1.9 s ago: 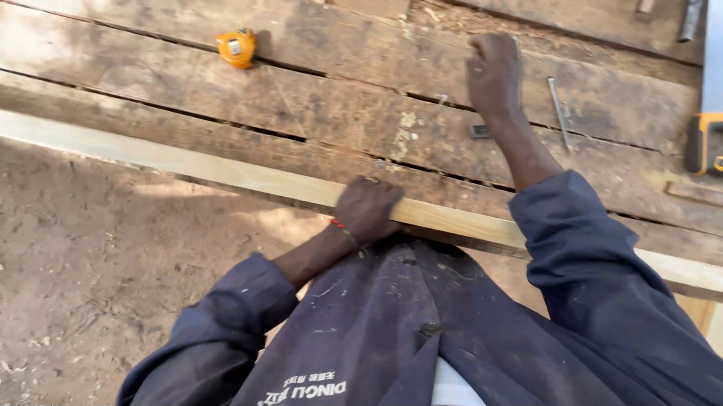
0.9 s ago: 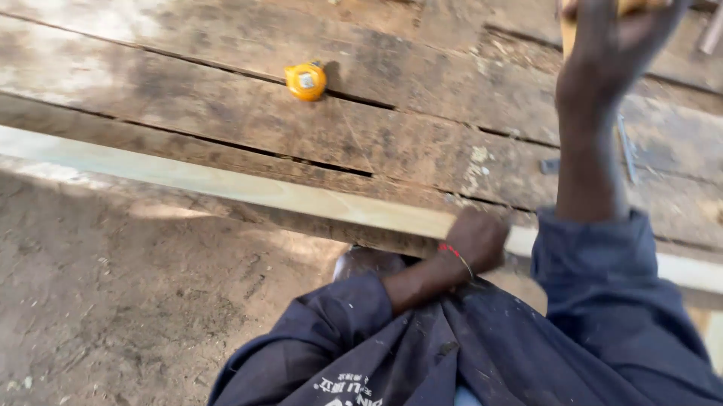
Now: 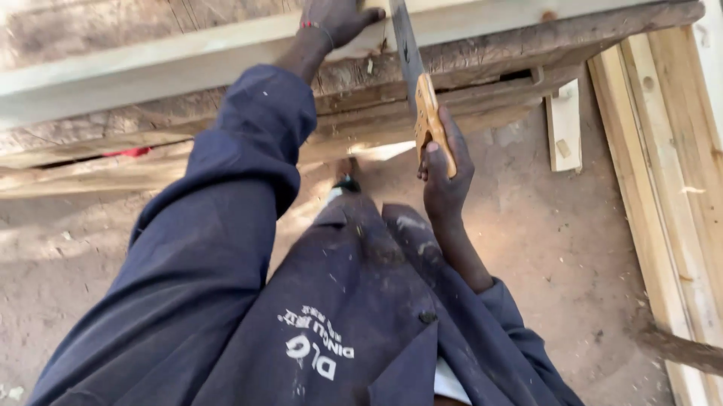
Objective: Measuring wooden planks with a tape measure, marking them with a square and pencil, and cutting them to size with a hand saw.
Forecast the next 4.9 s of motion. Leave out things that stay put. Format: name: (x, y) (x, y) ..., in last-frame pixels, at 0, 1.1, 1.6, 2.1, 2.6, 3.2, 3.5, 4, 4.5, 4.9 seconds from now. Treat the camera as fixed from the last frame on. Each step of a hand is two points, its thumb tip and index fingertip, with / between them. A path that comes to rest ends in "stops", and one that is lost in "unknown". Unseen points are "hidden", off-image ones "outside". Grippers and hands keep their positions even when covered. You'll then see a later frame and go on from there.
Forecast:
long pale wooden plank: hidden (371, 36) (361, 26) (360, 20) (363, 30) (365, 5) (361, 7) (363, 21) (363, 12) (357, 4)
hand saw with wooden handle: (413, 70) (411, 115) outside (406, 60) outside outside (425, 135) (416, 137) (402, 63) outside
right hand: (438, 139)/(442, 107) (433, 208)/(441, 182) (415, 50)/(421, 22) (428, 133)/(440, 109) (420, 40)/(422, 14) (419, 4)/outside (453, 231)/(462, 207) (440, 226)/(455, 200) (426, 147)/(435, 123) (417, 47)/(424, 20)

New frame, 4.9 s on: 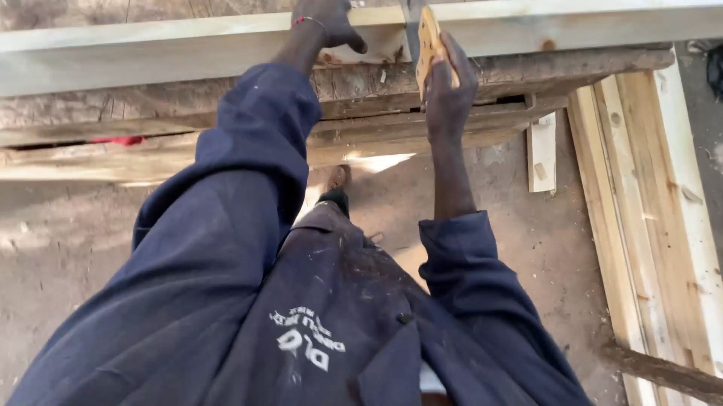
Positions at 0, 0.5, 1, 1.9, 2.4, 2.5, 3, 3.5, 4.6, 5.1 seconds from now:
long pale wooden plank: (373, 35) (377, 52) (375, 45) (378, 41) (378, 47) (385, 33) (378, 42) (373, 36) (372, 41) (368, 31)
hand saw with wooden handle: (420, 25) (417, 58) (425, 129) (416, 55) (421, 39) (423, 61) (409, 144) (407, 33) (414, 85) (417, 149)
left hand: (363, 62)/(343, 33) (368, 65)/(345, 36) (367, 56)/(345, 22) (365, 55)/(345, 20) (365, 51)/(347, 27) (365, 53)/(344, 27) (368, 60)/(339, 47) (361, 50)/(331, 24) (364, 46)/(330, 21) (362, 41)/(330, 22)
right hand: (434, 82)/(442, 58) (437, 122)/(441, 101) (450, 213)/(458, 192) (434, 128)/(442, 103) (436, 76)/(441, 51) (438, 132)/(442, 109) (451, 226)/(454, 203) (415, 82)/(416, 93) (425, 154)/(426, 162) (431, 232)/(433, 219)

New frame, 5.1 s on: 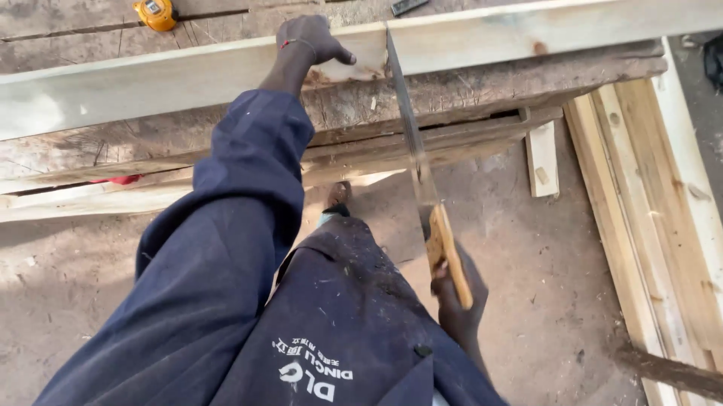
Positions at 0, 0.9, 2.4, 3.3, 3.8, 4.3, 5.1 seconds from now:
long pale wooden plank: (364, 53) (363, 63) (271, 57) stops
hand saw with wooden handle: (420, 169) (396, 41) (423, 59) stops
small pale wooden block: hidden hidden hidden (534, 119) (534, 119) (534, 136) (572, 195)
left hand: (358, 64)/(325, 46) (355, 65)/(324, 42) (304, 70)/(284, 50) (632, 91)/(638, 90) unknown
right hand: (439, 256)/(441, 242) (408, 87)/(408, 77) (533, 193)/(531, 183) (592, 144)/(603, 142) (531, 131)/(552, 124) (538, 133)/(528, 146) (581, 206)/(575, 213)

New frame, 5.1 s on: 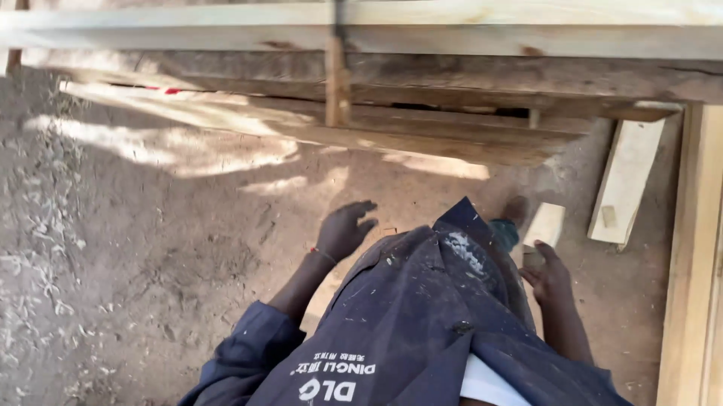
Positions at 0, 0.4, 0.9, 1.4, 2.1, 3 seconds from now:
long pale wooden plank: (361, 28) (361, 28) (357, 52) (347, 40) (353, 55) (370, 16)
hand saw with wooden handle: (337, 51) (337, 51) (337, 51) (337, 51) outside outside
small pale wooden block: (544, 229) (410, 164) (402, 87) (381, 84) (365, 39) (365, 39)
left hand: (378, 221)/(377, 205) (308, 71)/(307, 73) (249, 46)/outside (225, 16)/outside (234, 25)/outside (344, 28)/outside
right hand: (537, 241)/(542, 250) (395, 192)/(432, 167) (380, 122)/(430, 91) (352, 104)/(399, 81) (305, 71)/(343, 56) (307, 62)/(326, 18)

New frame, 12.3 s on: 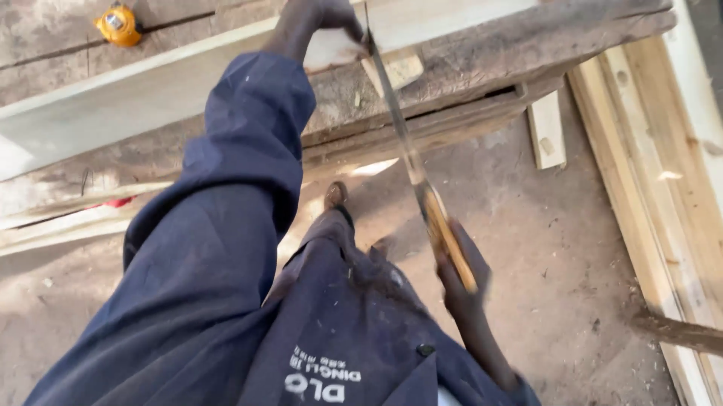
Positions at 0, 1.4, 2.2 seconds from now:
long pale wooden plank: hidden (321, 38) (324, 66)
hand saw with wooden handle: (409, 158) (374, 48) (385, 84)
right hand: (441, 245)/(452, 217) (401, 136)/(407, 100) (411, 157)/(418, 127)

